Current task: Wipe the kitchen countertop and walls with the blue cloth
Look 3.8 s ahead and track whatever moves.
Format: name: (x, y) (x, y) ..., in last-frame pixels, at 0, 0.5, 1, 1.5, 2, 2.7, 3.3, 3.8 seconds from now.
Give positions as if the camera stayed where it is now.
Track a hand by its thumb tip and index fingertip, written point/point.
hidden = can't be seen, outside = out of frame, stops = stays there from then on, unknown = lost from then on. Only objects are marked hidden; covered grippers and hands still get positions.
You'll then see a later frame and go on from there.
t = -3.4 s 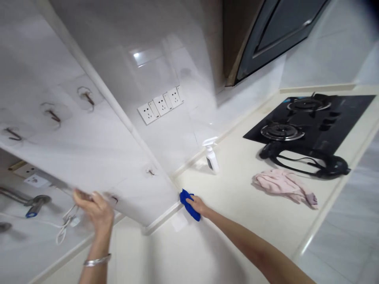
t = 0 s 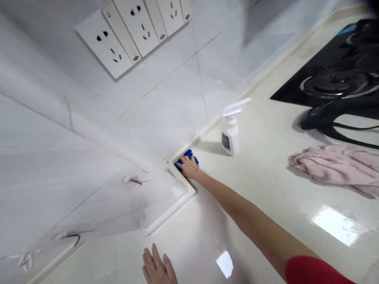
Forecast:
blue cloth: (187, 161) (201, 176) (213, 219) (189, 258) outside outside outside outside
left hand: (163, 259)/(153, 246) (163, 257)/(153, 246) (165, 263)/(158, 248) outside outside outside outside outside
right hand: (182, 170)/(177, 165) (198, 190)/(190, 180) (211, 238)/(201, 217) (181, 276)/(177, 250) outside outside outside outside

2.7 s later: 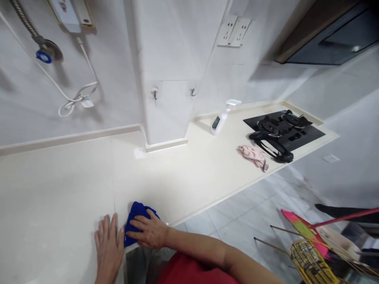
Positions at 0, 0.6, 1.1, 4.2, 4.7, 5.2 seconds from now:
blue cloth: (139, 222) (173, 222) (208, 204) (257, 178) (257, 178) (233, 193)
left hand: (120, 231)/(115, 216) outside/(122, 274) outside unknown
right hand: (135, 245)/(127, 236) (174, 236)/(164, 238) (212, 212)/(205, 217) (261, 173)/(263, 172) (262, 175)/(265, 172) (236, 190)/(240, 185)

